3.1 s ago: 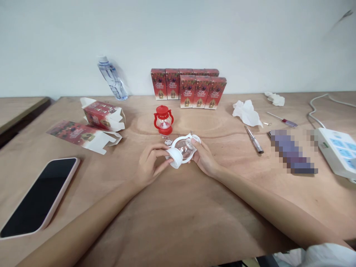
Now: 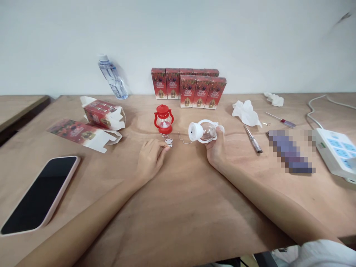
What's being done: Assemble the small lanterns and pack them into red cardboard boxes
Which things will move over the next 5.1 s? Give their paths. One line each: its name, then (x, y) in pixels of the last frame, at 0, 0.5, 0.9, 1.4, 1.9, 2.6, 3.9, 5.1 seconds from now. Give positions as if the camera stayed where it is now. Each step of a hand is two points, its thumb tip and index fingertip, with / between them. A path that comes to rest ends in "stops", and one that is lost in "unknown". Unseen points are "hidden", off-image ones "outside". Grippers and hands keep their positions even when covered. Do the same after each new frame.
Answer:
small white lantern: (205, 132) (209, 128) (207, 128) (200, 134) (197, 137) (199, 135) (202, 129) (203, 130)
left hand: (168, 147)/(167, 148) (184, 136)/(181, 138) (188, 139)/(184, 140) (187, 141)/(187, 137) (188, 142)/(186, 138) (188, 142)/(186, 140) (183, 129)/(187, 127) (191, 133)/(190, 133)
right hand: (218, 125)/(212, 127) (222, 123)/(219, 123) (220, 123)/(217, 122) (211, 125)/(203, 129) (207, 126)/(203, 128) (208, 125)/(204, 127) (214, 122)/(211, 124) (213, 122)/(206, 124)

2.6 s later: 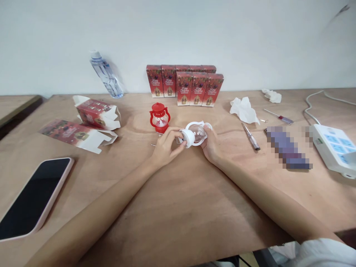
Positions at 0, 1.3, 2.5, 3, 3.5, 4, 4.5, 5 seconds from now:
small white lantern: (195, 134) (199, 127) (200, 129) stops
left hand: (185, 142)/(183, 140) (180, 127)/(183, 126) (188, 132)/(186, 132) (186, 132)/(185, 131) (187, 135)/(188, 125) stops
right hand: (205, 124)/(201, 126) (211, 120)/(208, 122) (210, 121)/(203, 122) stops

